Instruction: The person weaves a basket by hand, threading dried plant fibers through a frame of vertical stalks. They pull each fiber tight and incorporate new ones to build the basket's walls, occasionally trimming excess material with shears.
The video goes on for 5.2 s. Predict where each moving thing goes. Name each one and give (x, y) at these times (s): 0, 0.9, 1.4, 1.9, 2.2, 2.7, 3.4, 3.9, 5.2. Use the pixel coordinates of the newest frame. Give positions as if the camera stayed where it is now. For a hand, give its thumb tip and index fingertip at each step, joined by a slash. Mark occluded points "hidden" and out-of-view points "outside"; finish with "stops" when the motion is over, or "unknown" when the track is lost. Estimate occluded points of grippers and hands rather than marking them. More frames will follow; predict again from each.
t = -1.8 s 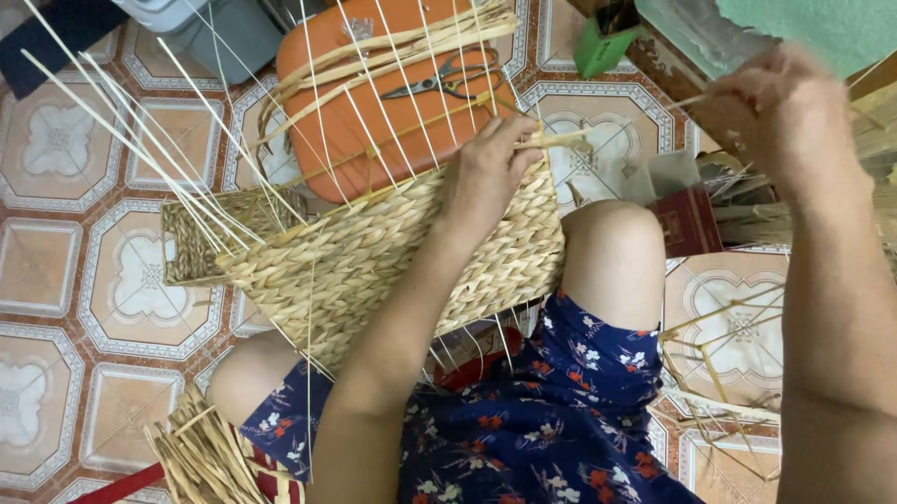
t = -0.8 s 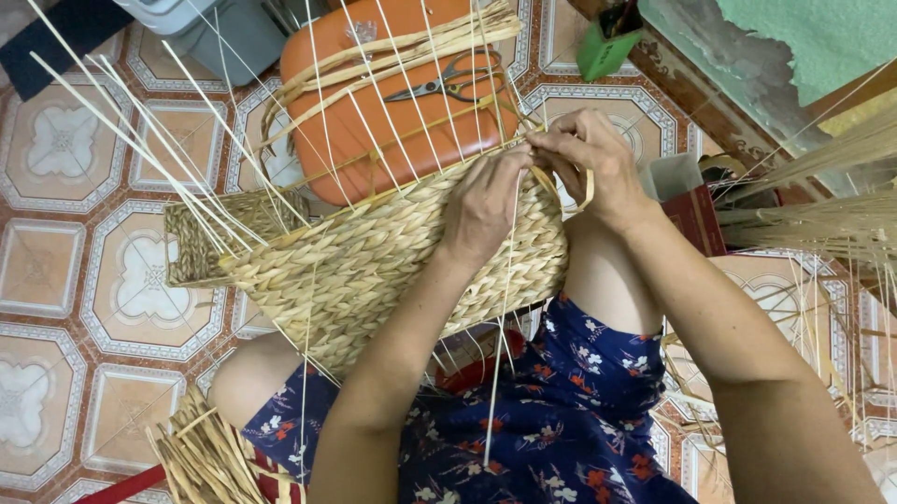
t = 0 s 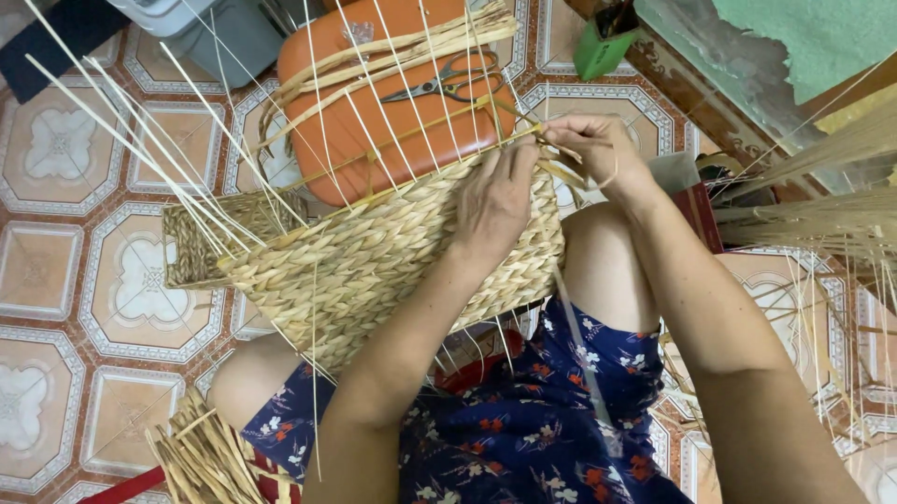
dried plant fiber strand: (603, 176) (548, 125) (587, 127) (620, 96) (634, 123) (559, 139) (537, 145) stops
left hand: (522, 173)/(530, 154) (521, 166)/(515, 165) (520, 146)/(510, 122) (533, 141)/(507, 147) (514, 130)/(511, 131) (518, 149)/(510, 144) (511, 128)/(517, 136) (506, 138)/(520, 140) (411, 96)/(409, 85)
right hand: (555, 130)/(544, 129) (575, 105)/(565, 112) (672, 57)/(660, 51) (803, 3)/(773, 19) (785, 61)/(770, 65) (577, 135)/(589, 136) (565, 160)/(562, 146) (553, 150)/(556, 140) (551, 130)/(548, 138)

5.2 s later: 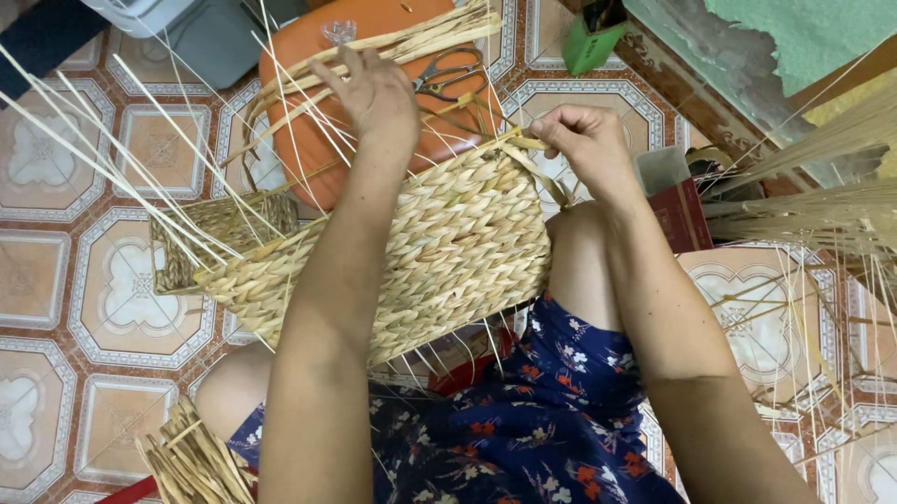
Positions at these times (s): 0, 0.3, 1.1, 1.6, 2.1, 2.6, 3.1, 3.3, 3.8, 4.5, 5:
dried plant fiber strand: (524, 141) (524, 141) (524, 133) (513, 122) (513, 125) (513, 126) (517, 132) (515, 133) (517, 127) (518, 130) (515, 119)
left hand: (396, 94)/(394, 83) (479, 136)/(497, 133) (429, 155)/(419, 138) (432, 103)/(459, 70) (488, 164)/(505, 128) (495, 164)/(505, 143) (499, 154)/(494, 130) (500, 155)/(495, 136) (503, 150)/(502, 148) (498, 145)/(503, 132) (490, 140)/(490, 106)

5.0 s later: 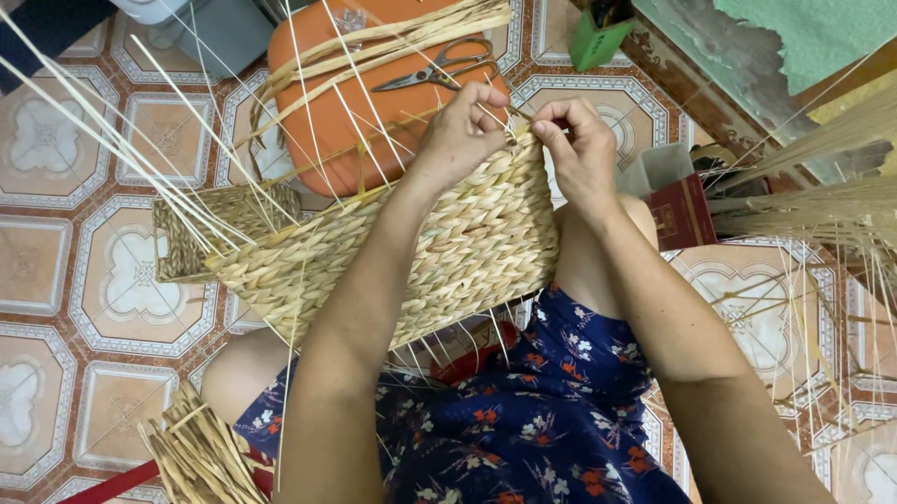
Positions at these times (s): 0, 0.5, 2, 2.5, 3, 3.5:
dried plant fiber strand: (521, 116) (521, 118) (570, 114) (584, 134) (645, 134) (554, 142)
left hand: (495, 136)/(496, 102) (491, 133)/(485, 123) (499, 157)/(491, 140) (501, 155)/(493, 146) (503, 148)/(492, 150) (502, 144)/(491, 148)
right hand: (537, 123)/(540, 120) (541, 121)/(543, 119) (612, 105)/(601, 111) (701, 89)/(676, 94) (845, 102)/(852, 74) (581, 164)/(580, 155)

